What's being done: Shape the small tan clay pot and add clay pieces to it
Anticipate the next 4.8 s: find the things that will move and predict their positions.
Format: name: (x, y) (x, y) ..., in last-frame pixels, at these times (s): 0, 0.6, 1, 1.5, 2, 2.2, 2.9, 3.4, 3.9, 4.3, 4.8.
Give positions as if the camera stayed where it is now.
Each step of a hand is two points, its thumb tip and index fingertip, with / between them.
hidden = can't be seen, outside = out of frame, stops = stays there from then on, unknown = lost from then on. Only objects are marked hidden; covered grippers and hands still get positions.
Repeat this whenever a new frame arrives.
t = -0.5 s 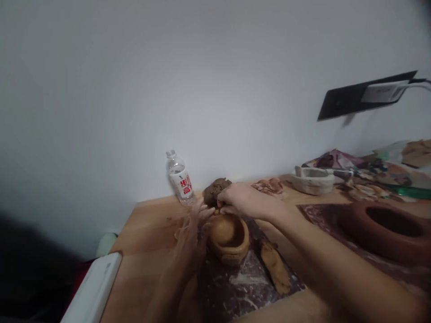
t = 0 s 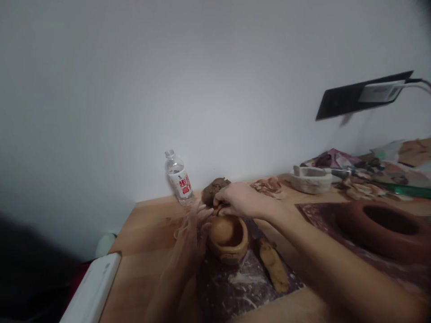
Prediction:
left hand: (206, 224)/(207, 208) (207, 224)/(205, 205) (207, 224)/(205, 204) (210, 226)/(211, 208) (213, 228)/(210, 203) (213, 228)/(213, 208) (212, 230)/(213, 211) (213, 230)/(210, 207) (215, 231)/(212, 206) (195, 219)/(198, 205) (180, 224)/(185, 221)
right hand: (222, 212)/(216, 208) (221, 212)/(219, 210) (221, 212)/(219, 211) (224, 205)/(221, 205) (224, 205)/(221, 209) (224, 204)/(221, 207) (221, 204)/(220, 211) (220, 204)/(217, 210) (225, 204)/(223, 206) (224, 204)/(223, 204) (224, 201)/(224, 202)

